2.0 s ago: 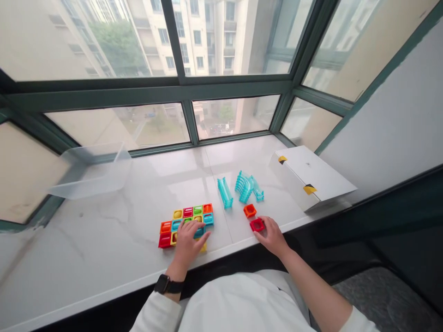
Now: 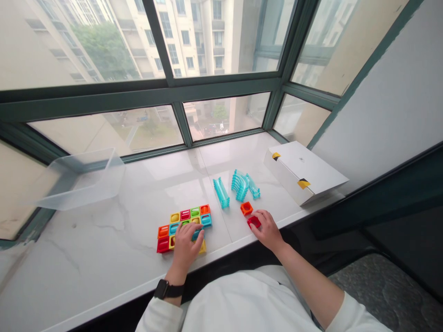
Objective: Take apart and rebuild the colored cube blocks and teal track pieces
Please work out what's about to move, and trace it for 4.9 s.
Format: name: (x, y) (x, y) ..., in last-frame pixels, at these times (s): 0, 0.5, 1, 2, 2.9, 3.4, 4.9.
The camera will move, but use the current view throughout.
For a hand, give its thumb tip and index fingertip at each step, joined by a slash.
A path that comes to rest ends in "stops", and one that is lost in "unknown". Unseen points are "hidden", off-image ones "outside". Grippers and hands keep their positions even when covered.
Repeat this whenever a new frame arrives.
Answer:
blue cube block: (206, 220) (206, 220) (206, 220) (199, 224) (205, 226) (212, 231) (218, 230)
orange cube block: (205, 210) (205, 210) (205, 210) (205, 210) (206, 215) (205, 225) (189, 238)
left hand: (202, 230)/(204, 229) (202, 231)/(204, 229) (199, 230)/(202, 225) (197, 231)/(195, 218) (197, 232)/(195, 217) (196, 231)/(195, 218) (194, 241)/(191, 226)
right hand: (253, 223)/(251, 215) (254, 222)/(252, 215) (222, 233)/(215, 226) (207, 242)/(198, 227) (211, 236)/(206, 230) (211, 236)/(215, 234) (218, 233)/(214, 224)

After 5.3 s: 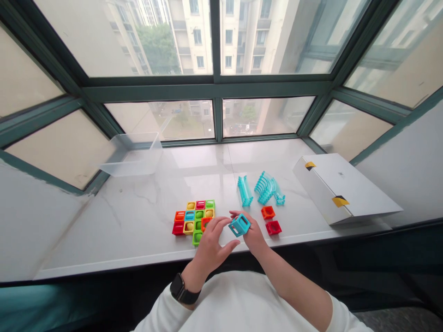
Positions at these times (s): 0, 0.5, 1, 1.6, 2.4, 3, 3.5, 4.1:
blue cube block: (239, 225) (229, 221) (240, 227) (265, 224) (289, 217) stops
left hand: (236, 239)/(232, 221) (222, 228)/(226, 224) (228, 231)/(239, 230) (251, 229)/(261, 222) (208, 222)/(207, 213) (204, 221)/(196, 203) (204, 222)/(198, 206) (203, 229)/(200, 213)
right hand: (235, 221)/(231, 213) (237, 225)/(231, 214) (237, 240)/(236, 216) (263, 235)/(264, 213) (285, 220)/(289, 211) (286, 220)/(289, 208) (286, 220)/(289, 208) (264, 214)/(258, 211)

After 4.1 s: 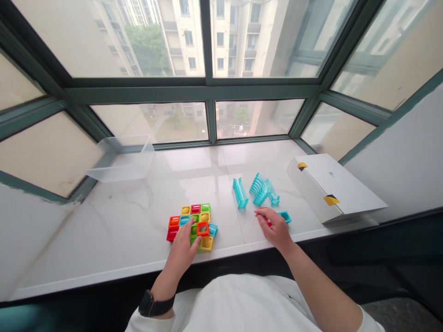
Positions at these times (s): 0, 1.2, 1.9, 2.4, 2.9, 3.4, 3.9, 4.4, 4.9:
orange cube block: (203, 229) (222, 225) (228, 229) (237, 224) (262, 214) (270, 210) (266, 209) stops
left hand: (198, 234)/(195, 218) (216, 228)/(216, 218) (218, 221)/(231, 223) (227, 218)/(233, 232) (250, 217)/(251, 221) (260, 219)/(256, 209) (260, 218)/(257, 205) (260, 219)/(260, 208) (260, 218)/(260, 208)
right hand: (260, 216)/(254, 213) (228, 233)/(225, 214) (228, 243)/(227, 216) (235, 236)/(236, 212) (261, 221)/(264, 201) (271, 216)/(272, 200) (267, 215)/(267, 200) stops

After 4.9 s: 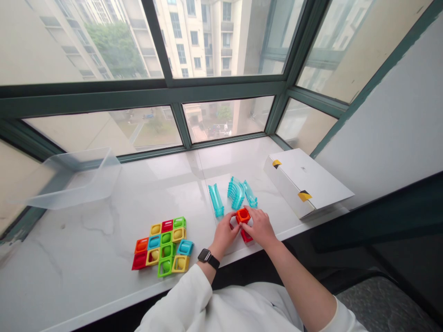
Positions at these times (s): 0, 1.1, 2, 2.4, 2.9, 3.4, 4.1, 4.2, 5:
blue cube block: (185, 247) (185, 247) (185, 247) (185, 247) (194, 245) (200, 241) (195, 239) (195, 239) (205, 252)
left hand: (239, 225)/(239, 214) (240, 225)/(239, 214) (184, 238)/(185, 234) (174, 249)/(180, 239) (173, 250)/(180, 238) (176, 244)/(181, 239) (194, 251)/(188, 234) (194, 251)/(188, 235) (202, 262)/(202, 253)
right hand: (244, 221)/(243, 207) (244, 222)/(244, 207) (247, 224)/(244, 213) (200, 257)/(187, 247) (204, 247)/(200, 248) (208, 245)/(207, 245) (201, 245)/(204, 244) (202, 245)/(203, 243) (206, 247)/(204, 248)

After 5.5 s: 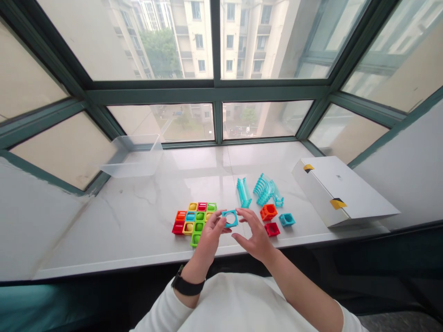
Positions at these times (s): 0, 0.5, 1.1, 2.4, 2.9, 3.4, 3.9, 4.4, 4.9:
blue cube block: (230, 219) (244, 222) (283, 224) (291, 215) stops
left hand: (225, 216)/(226, 212) (242, 220)/(239, 218) (270, 223)/(270, 223) (292, 228)/(288, 221) (292, 229)/(287, 220) (291, 229)/(287, 219) (209, 211)/(209, 209) (200, 223)/(206, 216) (204, 223)/(210, 219)
right hand: (235, 233)/(237, 212) (243, 230)/(245, 209) (279, 232)/(286, 213) (288, 222)/(292, 206) (287, 221)/(292, 206) (287, 221)/(292, 206) (297, 217)/(305, 204) (227, 229)/(220, 221) (219, 240)/(210, 231)

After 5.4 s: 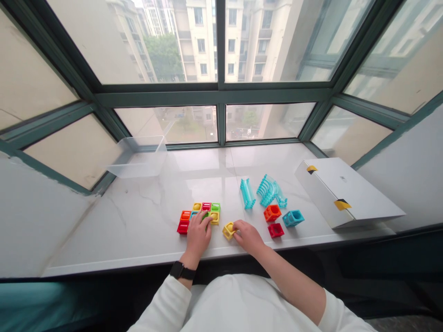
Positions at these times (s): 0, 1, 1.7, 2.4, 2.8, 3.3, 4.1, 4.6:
yellow cube block: (229, 231) (240, 229) (239, 231) (249, 223) (254, 218) (251, 215) stops
left hand: (209, 223)/(214, 219) (236, 237)/(237, 229) (235, 237)/(235, 217) (249, 233)/(246, 221) (253, 228)/(250, 216) (246, 223)/(248, 213) stops
right hand: (237, 234)/(233, 232) (245, 230)/(246, 221) (242, 239)/(241, 220) (258, 229)/(254, 219) (262, 223)/(255, 221) (256, 226)/(251, 216) (252, 232)/(249, 218) (251, 232)/(250, 217)

